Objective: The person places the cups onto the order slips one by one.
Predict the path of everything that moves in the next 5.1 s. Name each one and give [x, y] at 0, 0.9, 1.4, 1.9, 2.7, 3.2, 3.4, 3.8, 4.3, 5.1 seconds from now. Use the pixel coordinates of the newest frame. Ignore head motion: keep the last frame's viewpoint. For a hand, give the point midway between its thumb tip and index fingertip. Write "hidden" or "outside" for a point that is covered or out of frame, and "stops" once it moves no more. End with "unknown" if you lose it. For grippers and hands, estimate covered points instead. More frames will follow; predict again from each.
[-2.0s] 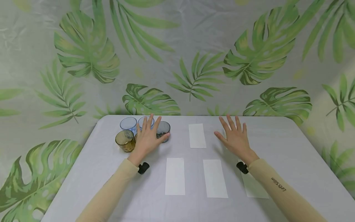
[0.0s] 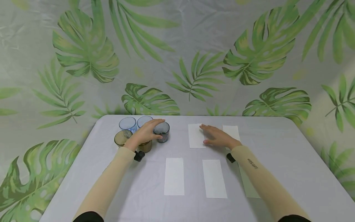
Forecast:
gray glass cup: [162, 131] [162, 131] [167, 130] [175, 131] [189, 129] [194, 130] [195, 130] stops
left hand: [167, 128] [167, 128] [172, 127] [180, 127] [194, 126] [198, 126] [199, 126] stops

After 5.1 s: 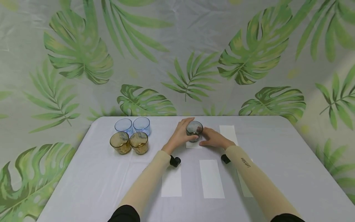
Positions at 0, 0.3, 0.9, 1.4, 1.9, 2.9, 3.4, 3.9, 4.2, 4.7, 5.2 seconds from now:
amber glass cup: [139, 142] [139, 142] [139, 142] [139, 142] [139, 142] [139, 142] [139, 142] [143, 142] [149, 142] [164, 145] [177, 146]
left hand: [198, 127] [191, 125] [178, 129] [163, 132] [146, 133] [143, 138] [143, 140] [147, 139] [153, 140] [166, 141] [179, 143]

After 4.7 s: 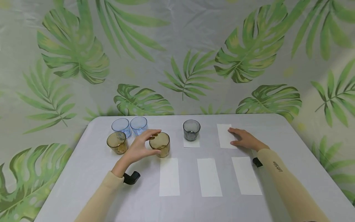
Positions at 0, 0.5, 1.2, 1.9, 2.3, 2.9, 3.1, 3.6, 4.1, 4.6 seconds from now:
amber glass cup: [160, 144] [172, 146] [193, 146] [210, 142] [216, 138] [222, 132] [227, 131] [230, 131] stops
left hand: [164, 141] [176, 142] [196, 143] [214, 139] [220, 133] [226, 129] [230, 127] [233, 127] stops

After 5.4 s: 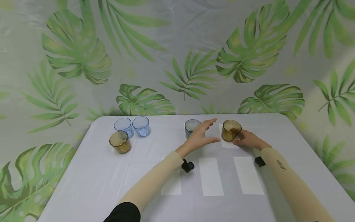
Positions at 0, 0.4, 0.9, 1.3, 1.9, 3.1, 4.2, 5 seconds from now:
amber glass cup: [120, 142] [120, 142] [120, 142] [120, 142] [120, 142] [120, 142] [124, 144] [146, 147]
left hand: [220, 128] [203, 134] [168, 134] [139, 135] [120, 138] [120, 139] [125, 140] [146, 144]
right hand: [235, 136] [236, 135] [245, 136] [250, 140] [254, 148] [252, 172] stops

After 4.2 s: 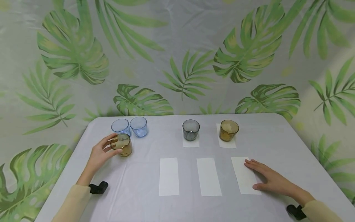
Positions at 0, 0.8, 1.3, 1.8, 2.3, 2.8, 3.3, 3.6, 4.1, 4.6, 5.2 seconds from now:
amber glass cup: [121, 145] [144, 147] [162, 149] [180, 154] [200, 161] [216, 165] [231, 168] [239, 168] [248, 169] [252, 170] [252, 170]
left hand: [122, 141] [144, 144] [163, 146] [181, 151] [200, 158] [217, 162] [232, 164] [240, 165] [248, 165] [253, 167] [252, 165]

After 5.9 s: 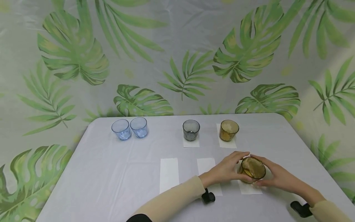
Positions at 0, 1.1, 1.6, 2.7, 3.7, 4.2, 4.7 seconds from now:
left hand: [250, 164] [168, 135] [140, 131] [123, 127] stops
right hand: [254, 168] [237, 162] [226, 163] [215, 169] [214, 174] stops

